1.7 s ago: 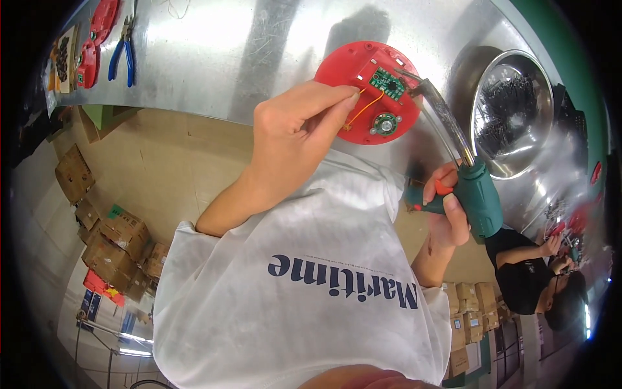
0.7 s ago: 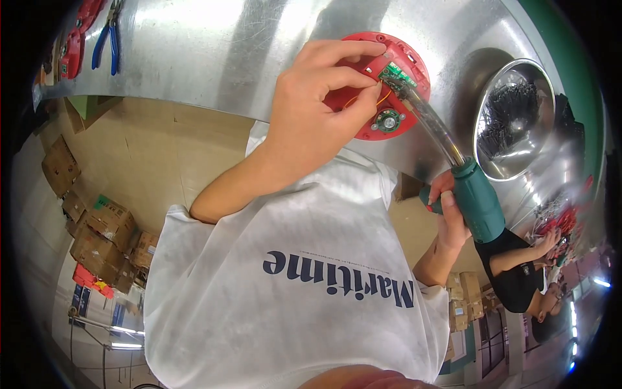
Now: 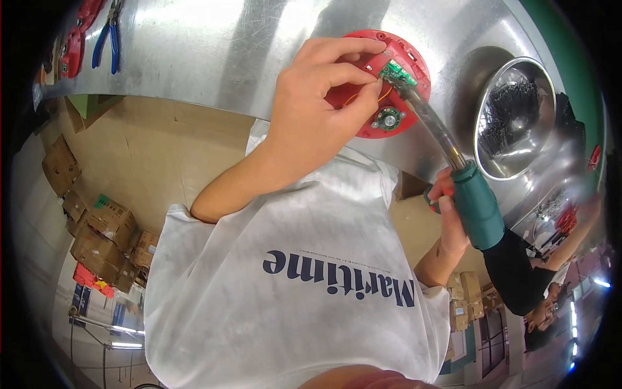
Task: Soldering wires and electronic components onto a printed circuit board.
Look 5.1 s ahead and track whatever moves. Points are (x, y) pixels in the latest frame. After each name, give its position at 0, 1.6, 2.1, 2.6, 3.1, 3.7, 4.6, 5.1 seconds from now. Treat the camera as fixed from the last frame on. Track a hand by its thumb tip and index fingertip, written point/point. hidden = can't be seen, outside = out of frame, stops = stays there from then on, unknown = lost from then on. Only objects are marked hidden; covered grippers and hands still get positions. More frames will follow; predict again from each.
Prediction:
green soldering gun: (473, 196) (480, 237) (492, 252) (502, 266) (510, 279) (498, 226) (490, 225) (491, 223)
steel bowl: (514, 119) (514, 119) (514, 119) (514, 119) (514, 119) (503, 108) (509, 117) (483, 87)
bunch of short black wires: (509, 113) (509, 113) (509, 113) (509, 113) (509, 113) (509, 113) (530, 129) (508, 113)
right hand: (437, 198)/(445, 175) (469, 236)/(473, 218) unknown

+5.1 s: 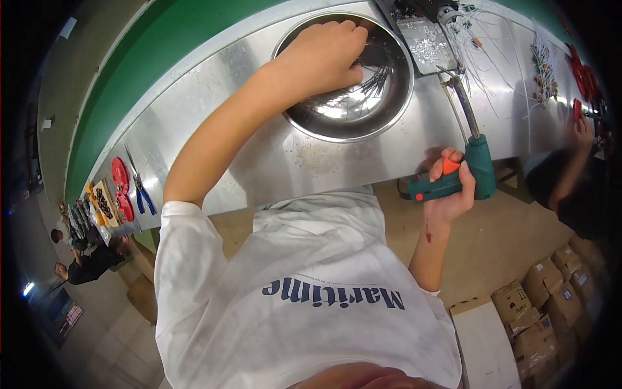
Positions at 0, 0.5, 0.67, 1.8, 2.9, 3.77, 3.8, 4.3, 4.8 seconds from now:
bunch of short black wires: (367, 70) (363, 98) (355, 84) (355, 84) (362, 80) (360, 77) (360, 77) (352, 77) (351, 76)
left hand: (356, 67)/(357, 41) (340, 93)/(361, 71) (327, 97)/(346, 54) (330, 67)/(353, 47) (348, 82)/(346, 50) (351, 75)/(337, 54) (351, 75)/(338, 54) (330, 62)/(332, 47) (320, 60)/(313, 45)

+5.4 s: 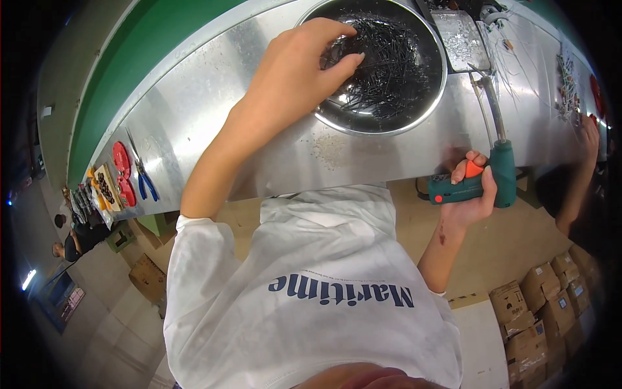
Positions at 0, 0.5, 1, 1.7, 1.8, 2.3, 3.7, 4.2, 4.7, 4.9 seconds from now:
left hand: (355, 59)/(352, 36) (375, 65)/(376, 53) (351, 44)/(351, 53) (350, 58)/(339, 63) (347, 60)/(332, 68) (354, 73)/(349, 66) (347, 55)/(344, 41) (355, 39)/(350, 36) (351, 36)/(353, 30) (358, 36)/(359, 23)

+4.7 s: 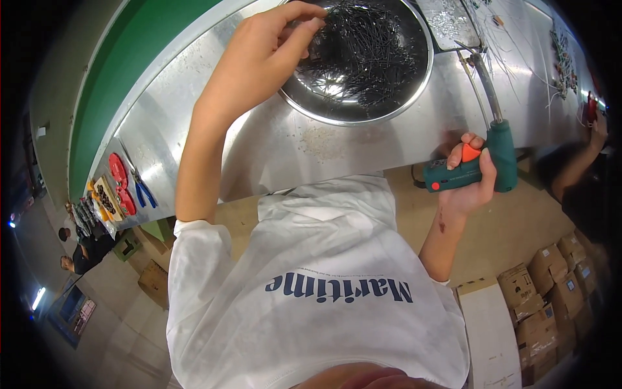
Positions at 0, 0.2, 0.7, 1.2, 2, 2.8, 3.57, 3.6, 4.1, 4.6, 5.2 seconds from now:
bunch of short black wires: (363, 52) (363, 52) (381, 63) (371, 53) (362, 49) (357, 51) (357, 51) (357, 51) (357, 51) (362, 50) (356, 51)
left hand: (327, 24)/(331, 18) (334, 23)/(335, 10) (397, 70)/(391, 43) (362, 51)/(364, 38) (341, 33)/(353, 34) (333, 26)/(336, 23) (322, 39)/(320, 40) (319, 38)/(317, 38) (313, 60)/(302, 64) (355, 68)/(349, 59) (314, 49)/(310, 41)

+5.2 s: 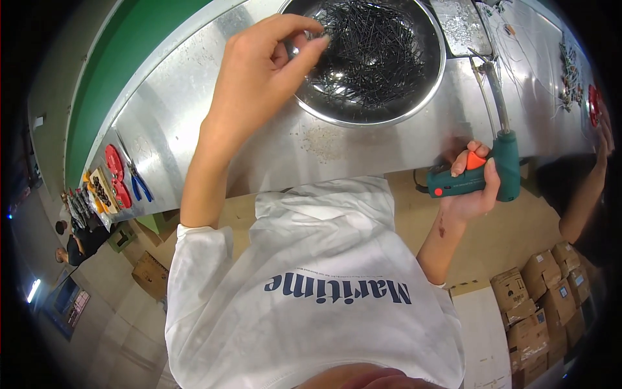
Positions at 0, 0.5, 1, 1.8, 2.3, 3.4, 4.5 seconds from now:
left hand: (322, 46)/(317, 37) (362, 90)/(351, 84) (335, 48)/(333, 51) (327, 87)/(318, 79) (323, 66)/(322, 61) (372, 103)/(363, 95) (367, 90)/(367, 78)

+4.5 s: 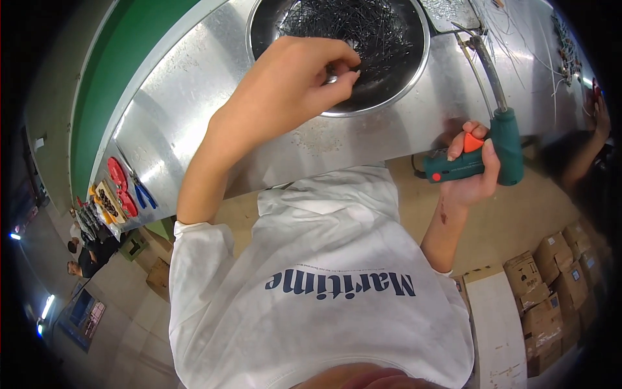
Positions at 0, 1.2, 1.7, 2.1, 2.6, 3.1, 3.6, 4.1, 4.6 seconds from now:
green soldering gun: (503, 147) (506, 147) (505, 148) (504, 148) (503, 148) (501, 151) (485, 155) (478, 150) (471, 154)
left hand: (350, 77)/(350, 65) (323, 63)/(337, 41) (369, 107)/(362, 96) (367, 101)/(364, 87) (366, 87)/(359, 88) (350, 81)/(349, 79) (336, 72)/(335, 68) (334, 69)/(335, 61) (341, 72)/(343, 58)
right hand: (491, 145)/(475, 130) (492, 146)/(477, 129) (491, 146)/(476, 132) (490, 146)/(475, 130) (489, 146)/(473, 129) (484, 149)/(472, 131) (462, 156)/(453, 133) (455, 153)/(446, 129) (444, 160)/(437, 135)

